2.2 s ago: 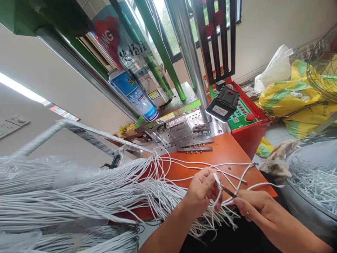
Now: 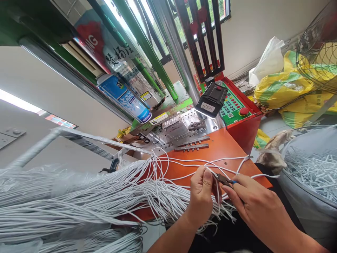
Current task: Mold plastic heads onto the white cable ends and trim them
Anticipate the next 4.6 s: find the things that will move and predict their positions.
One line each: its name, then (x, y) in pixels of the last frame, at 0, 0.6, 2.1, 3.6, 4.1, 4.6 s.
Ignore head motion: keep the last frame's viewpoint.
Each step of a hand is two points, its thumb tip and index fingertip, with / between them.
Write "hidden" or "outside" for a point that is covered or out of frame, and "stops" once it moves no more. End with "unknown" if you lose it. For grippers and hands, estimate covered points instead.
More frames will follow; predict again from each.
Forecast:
blue-handled cutting pliers: (229, 182) (227, 179) (234, 184) (263, 230) (244, 196) (237, 198)
white cable with molded head: (216, 183) (214, 181) (219, 184) (232, 225) (223, 203) (222, 199)
left hand: (210, 170)/(216, 183) (206, 167)/(213, 179) (216, 171)/(222, 186) (229, 220)/(223, 239) (216, 188)/(216, 190) (215, 188)/(219, 190)
right hand: (225, 189)/(231, 197) (224, 185)/(228, 186) (231, 189)/(236, 198) (260, 229)/(288, 239) (241, 205)/(255, 215) (232, 205)/(244, 213)

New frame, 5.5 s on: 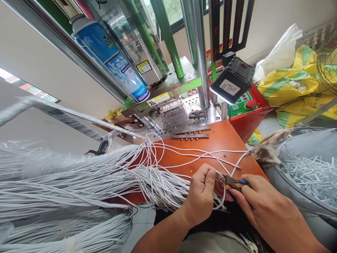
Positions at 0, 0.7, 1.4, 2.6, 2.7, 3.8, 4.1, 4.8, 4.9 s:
blue-handled cutting pliers: (236, 183) (236, 183) (242, 194) (234, 179) (237, 180) (264, 190) (273, 194) (240, 183) (239, 177)
white cable with molded head: (221, 183) (220, 177) (222, 182) (219, 170) (220, 172) (206, 176) (225, 186) (225, 196) (222, 189)
left hand: (215, 170)/(220, 181) (216, 166)/(217, 181) (224, 176)/(217, 190) (218, 162)/(217, 181) (222, 164)/(217, 184) (205, 173)/(208, 182) (225, 186)/(226, 193) (225, 198)/(231, 205) (220, 190)/(225, 197)
right hand: (234, 191)/(240, 197) (234, 188)/(244, 201) (244, 197)/(262, 224) (231, 184)/(236, 196) (235, 184)/(240, 194) unknown

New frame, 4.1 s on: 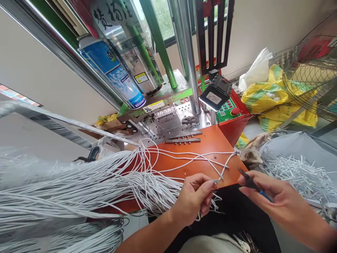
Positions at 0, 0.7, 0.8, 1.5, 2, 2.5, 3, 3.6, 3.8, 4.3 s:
blue-handled cutting pliers: (254, 186) (228, 179) (226, 175) (219, 181) (219, 183) (232, 176) (226, 176) (219, 174) (223, 176) (224, 174)
white cable with molded head: (215, 183) (215, 192) (212, 186) (206, 179) (206, 181) (211, 182) (210, 186) (213, 191) (210, 186) (213, 189)
left hand: (215, 183)/(216, 190) (215, 193)/(221, 201) (211, 186)/(215, 194) (207, 181)/(211, 182) (206, 185)/(211, 187) (210, 184)/(213, 188) (208, 187)/(212, 190) (213, 194)/(217, 202) (210, 189)/(214, 195) (220, 190)/(215, 199)
right hand: (243, 188)/(247, 190) (216, 184)/(221, 194) (222, 179)/(226, 194) (219, 188)/(221, 191) (219, 189)/(224, 197) (223, 179)/(228, 188) (215, 188)/(222, 193) (211, 182)/(216, 193) (213, 186)/(219, 196) (214, 187)/(218, 194)

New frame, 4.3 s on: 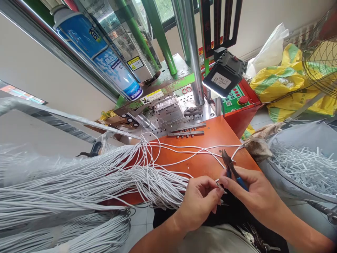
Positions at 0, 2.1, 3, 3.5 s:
blue-handled cutting pliers: (231, 169) hidden (230, 184) (232, 187)
white cable with molded head: (219, 185) (210, 184) stops
left hand: (226, 187)/(220, 194) (210, 182)/(212, 188) (211, 181)/(212, 189) (213, 183)/(215, 190)

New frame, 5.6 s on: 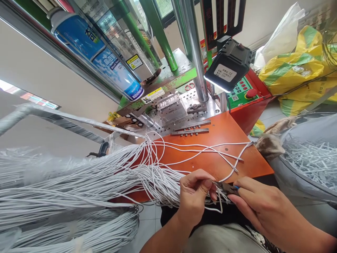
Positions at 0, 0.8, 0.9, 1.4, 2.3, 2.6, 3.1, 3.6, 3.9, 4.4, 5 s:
blue-handled cutting pliers: (232, 189) (229, 191) (228, 190) (234, 184) (234, 189) (234, 184) (241, 175) (237, 178) (235, 171) (233, 171) (234, 184)
white cable with molded head: (216, 187) (217, 186) (218, 186) (216, 181) (216, 183) (218, 184) (214, 182) (221, 182) (224, 184) (219, 181) (217, 178)
left hand: (210, 179)/(215, 182) (214, 173)/(213, 193) (214, 172)/(216, 193) (209, 175)/(220, 190) (212, 187)/(220, 188) (211, 183)/(219, 195) (210, 178)/(215, 194) (214, 183)/(225, 202) (226, 192)/(226, 193) (215, 186)/(225, 186) (218, 184)/(222, 193)
right hand: (232, 194)/(243, 208) (228, 197)/(244, 215) (229, 196)/(245, 216) (233, 192)/(239, 197) (233, 194)/(244, 207) (233, 189)/(241, 196) (240, 182)/(251, 202) (222, 187)/(228, 192) (222, 187)/(232, 192) (228, 179)/(231, 193) (234, 193)/(246, 204)

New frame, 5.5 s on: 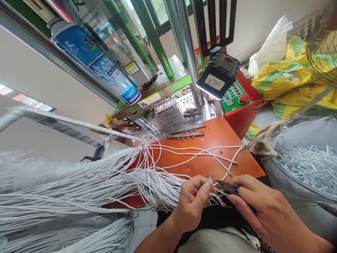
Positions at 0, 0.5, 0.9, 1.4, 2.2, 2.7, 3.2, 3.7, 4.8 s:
blue-handled cutting pliers: (231, 188) (228, 189) (237, 185) (228, 186) (227, 183) (226, 184) (229, 181) (225, 184) (231, 171)
white cable with molded head: (212, 183) (211, 180) (210, 183) (212, 181) (210, 185) (208, 183) (208, 182) (210, 182) (219, 186)
left hand: (208, 184)/(214, 195) (210, 185)/(215, 195) (207, 187)/(213, 196) (211, 184)/(216, 194) (208, 182)/(209, 194) (209, 181)/(211, 193) (205, 182)/(204, 194) (209, 180)/(210, 193) (220, 192)/(228, 202)
right hand: (232, 195)/(240, 205) (227, 196)/(236, 208) (237, 189)/(245, 206) (229, 192)/(238, 202) (226, 190)/(231, 198) (227, 189)/(234, 197) (228, 188)/(241, 204) (228, 188)/(233, 196) (218, 184)/(223, 191)

